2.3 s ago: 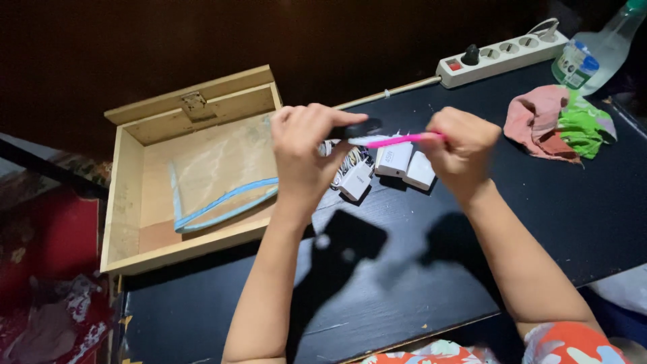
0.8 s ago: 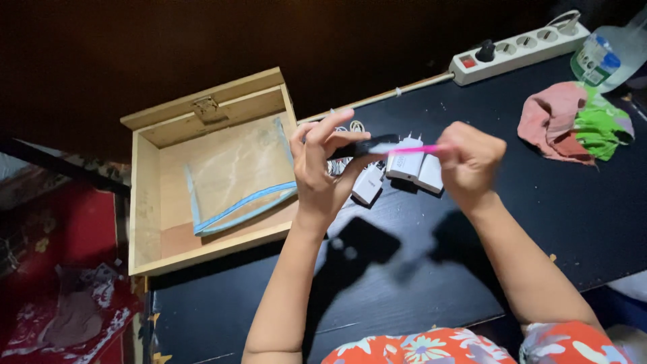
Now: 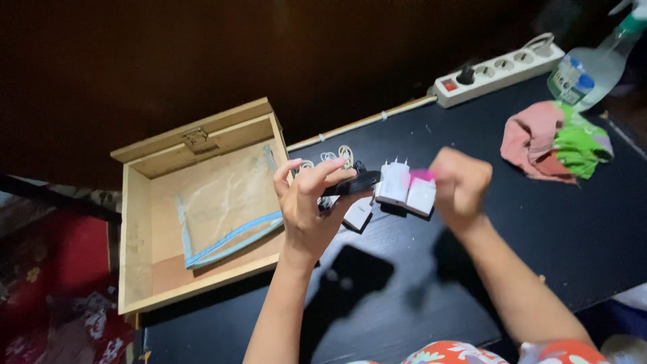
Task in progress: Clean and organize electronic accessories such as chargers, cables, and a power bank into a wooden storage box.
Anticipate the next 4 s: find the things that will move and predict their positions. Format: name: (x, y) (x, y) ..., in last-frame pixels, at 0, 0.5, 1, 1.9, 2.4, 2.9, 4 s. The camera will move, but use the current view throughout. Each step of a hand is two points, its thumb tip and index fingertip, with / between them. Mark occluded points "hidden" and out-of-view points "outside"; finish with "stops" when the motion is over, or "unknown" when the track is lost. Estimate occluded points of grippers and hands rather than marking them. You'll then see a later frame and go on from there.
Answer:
black power bank: (349, 184) (326, 185) (369, 176) (436, 172) stops
pink toothbrush: (425, 176) (482, 125) (482, 169) stops
clear pouch with blue zipper: (231, 210) (231, 210) (231, 210) (231, 210) (231, 210) (231, 210) (235, 238)
left hand: (366, 191)/(335, 169) (333, 172)/(318, 148) (358, 161)/(354, 144) outside unknown
right hand: (437, 159)/(441, 173) (489, 135)/(494, 134) (386, 210)/(376, 184) (553, 275)/(527, 252) unknown

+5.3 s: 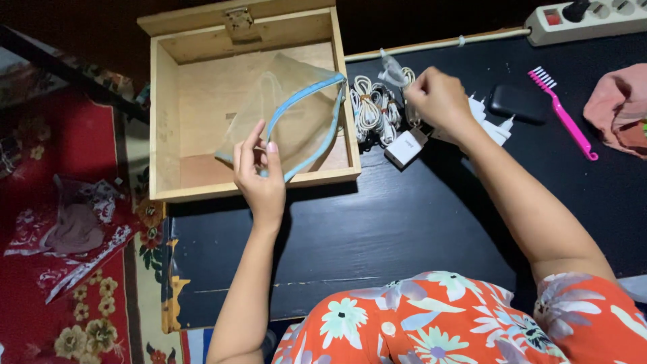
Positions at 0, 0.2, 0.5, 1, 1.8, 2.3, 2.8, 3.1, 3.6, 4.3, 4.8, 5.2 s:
clear pouch with blue zipper: (285, 116) (279, 121) (272, 116) (273, 109) (281, 105) (278, 116) (272, 111) (277, 105) (281, 108) (277, 114) (251, 122) (268, 113)
white coiled cable: (398, 79) (393, 79) (295, 138) (274, 133) (241, 124) (241, 124) (241, 124) (241, 124) (241, 124) (241, 124) hidden hidden
black coiled cable with purple tie: (429, 100) (429, 100) (429, 100) (429, 100) (434, 94) (374, 125) (261, 114) (255, 110) (255, 110) (255, 110) hidden hidden
cream coiled cable: (409, 96) (409, 96) (409, 96) (409, 96) (409, 96) (409, 96) (409, 96) (409, 96) (409, 96) (328, 137) (312, 130) (299, 123)
left hand: (272, 144)/(262, 122) (271, 143)/(263, 124) (274, 142)/(266, 122) (272, 137)/(261, 108) (273, 140)/(268, 119) (274, 143)/(266, 125) (268, 141)/(265, 123) (269, 140)/(265, 122) (267, 137)/(264, 119) (271, 140)/(268, 121) (266, 138)/(260, 116) (271, 144)/(274, 120)
right hand: (409, 89)/(419, 88) (403, 88)/(400, 91) (304, 140)/(302, 136) (269, 148)/(264, 143) (425, 101)/(431, 83) (380, 105)/(366, 103) (263, 111)/(261, 115) (264, 137)/(266, 132) (423, 82)/(423, 69) (351, 136)/(328, 126) (280, 132)/(284, 128) (280, 139)/(283, 135)

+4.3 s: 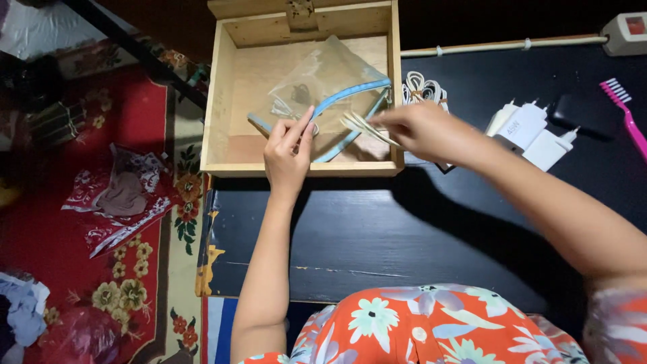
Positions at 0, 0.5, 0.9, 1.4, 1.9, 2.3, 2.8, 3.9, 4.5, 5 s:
clear pouch with blue zipper: (323, 99) (293, 106) (310, 99) (325, 95) (325, 99) (321, 101) (316, 100) (326, 96) (320, 96) (316, 94)
cream coiled cable: (368, 128) (354, 119) (342, 111) (327, 102) (327, 102) hidden hidden hidden hidden hidden
grey-white coiled cable: (435, 94) (435, 94) (435, 94) (435, 94) (470, 81) (344, 115) hidden hidden hidden hidden
off-white coiled cable: (413, 89) (413, 89) (413, 89) (413, 89) (413, 89) (413, 89) (413, 89) (431, 87) (338, 84) hidden
left hand: (312, 125)/(311, 106) (306, 123)/(304, 100) (311, 129)/(318, 106) (316, 123)/(315, 101) (314, 123)/(310, 97) (312, 122)/(306, 96) (306, 118)/(302, 96) (321, 103)/(313, 75) (322, 96)/(317, 72) (325, 100)/(322, 76)
right hand: (392, 129)/(370, 117) (319, 119)/(324, 116) (318, 126)/(321, 122) (453, 92)/(453, 79) (468, 95)/(471, 65) (361, 126)/(344, 108) (322, 108)/(324, 102) (440, 100)/(429, 80) (335, 99)/(335, 93) (343, 97)/(344, 94)

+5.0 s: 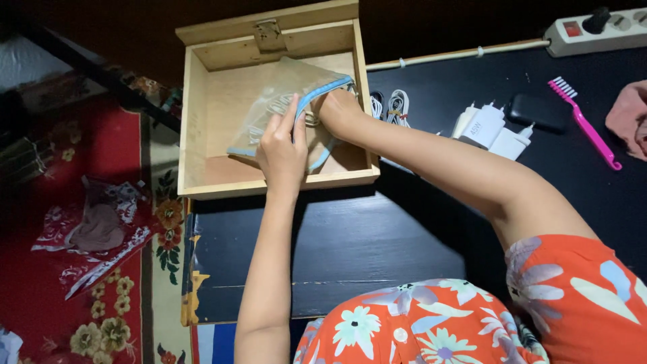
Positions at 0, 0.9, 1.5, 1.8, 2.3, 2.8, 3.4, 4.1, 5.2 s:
grey coiled cable: (393, 108) (395, 110) (411, 77) (318, 141) (300, 142) hidden hidden hidden hidden
white coiled cable with brown tie: (401, 108) (401, 108) (401, 108) (401, 108) (401, 108) (399, 106) (306, 110) (301, 127) (301, 127)
small white coiled cable: (376, 106) (376, 106) (376, 106) (376, 106) (376, 106) (376, 106) (376, 106) (381, 121) (312, 105)
left hand: (301, 116)/(296, 94) (307, 126)/(295, 104) (293, 122)/(283, 102) stops
right hand: (319, 111)/(320, 109) (386, 146)/(387, 103) (428, 100)/(416, 81) (338, 146)/(317, 133) (307, 153)/(293, 140) (396, 130)/(408, 99) (322, 126)/(323, 114) (366, 106)/(364, 105) (335, 122)/(321, 109)

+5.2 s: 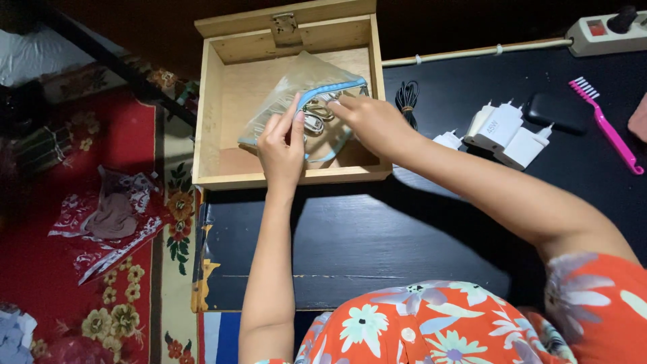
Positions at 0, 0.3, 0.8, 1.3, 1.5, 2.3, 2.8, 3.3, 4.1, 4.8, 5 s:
clear pouch with blue zipper: (305, 107) (303, 108) (308, 105) (311, 106) (306, 110) (299, 108) (304, 109) (310, 120) (312, 94) (302, 96) (324, 60)
black coiled cable: (407, 103) (407, 103) (407, 103) (423, 83) (405, 80) hidden hidden hidden hidden hidden hidden
left hand: (302, 115)/(297, 95) (302, 116)/(298, 94) (303, 114)/(300, 94) (305, 113)/(301, 92) (305, 116)/(301, 94) (311, 126)/(312, 104) (322, 119)/(321, 103) (357, 75)/(356, 77) (335, 33)/(328, 36) (278, 88)/(283, 91) (277, 57)/(302, 63)
right hand: (348, 118)/(334, 105) (324, 112)/(322, 108) (415, 97)/(412, 87) (409, 105)/(408, 93) (403, 102)/(404, 82) (310, 94)/(304, 77) (373, 115)/(370, 110) (366, 77)/(368, 68) (352, 172)/(357, 163) (304, 67)/(335, 14) (284, 59)/outside

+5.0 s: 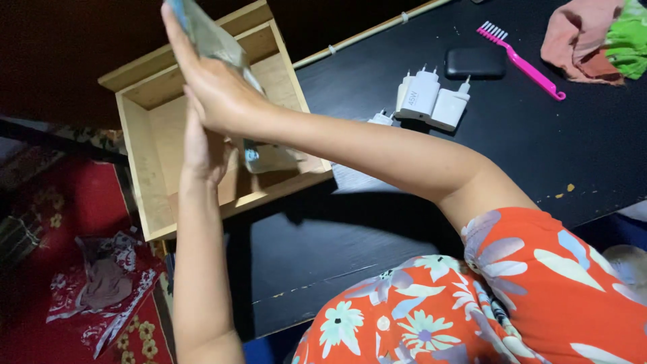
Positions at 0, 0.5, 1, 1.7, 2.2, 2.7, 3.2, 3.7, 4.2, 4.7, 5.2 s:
clear pouch with blue zipper: (231, 81) (215, 130) (252, 118) (258, 123) stops
white 45W charger: (421, 95) (421, 95) (421, 95) (421, 95) (421, 95) (425, 96) (375, 124) (168, 132) (169, 126) (158, 130) (158, 130)
white square charger: (448, 109) (448, 109) (448, 109) (448, 109) (448, 109) (448, 109) (448, 109) (451, 119) (468, 119) (292, 115) (203, 123)
left hand: (189, 90)/(222, 86) (173, 124)/(192, 101) (239, 112)/(241, 111) (235, 103)/(193, 91) (283, 94)/(259, 58) (409, 104)/(391, 68) (376, 110)/(379, 105) (196, 133)/(157, 124) (188, 128)/(153, 115) (231, 108)/(244, 106) (203, 117)/(208, 124)
right hand: (196, 90)/(177, 8) (256, 95)/(233, 74) (277, 96)/(277, 64) (491, 44)/(476, 38) (470, 81)/(471, 62) (417, 124)/(428, 74) (384, 150)/(387, 97) (449, 150)/(459, 98) (465, 141)/(481, 102) (310, 138)/(293, 88) (330, 120)/(317, 89)

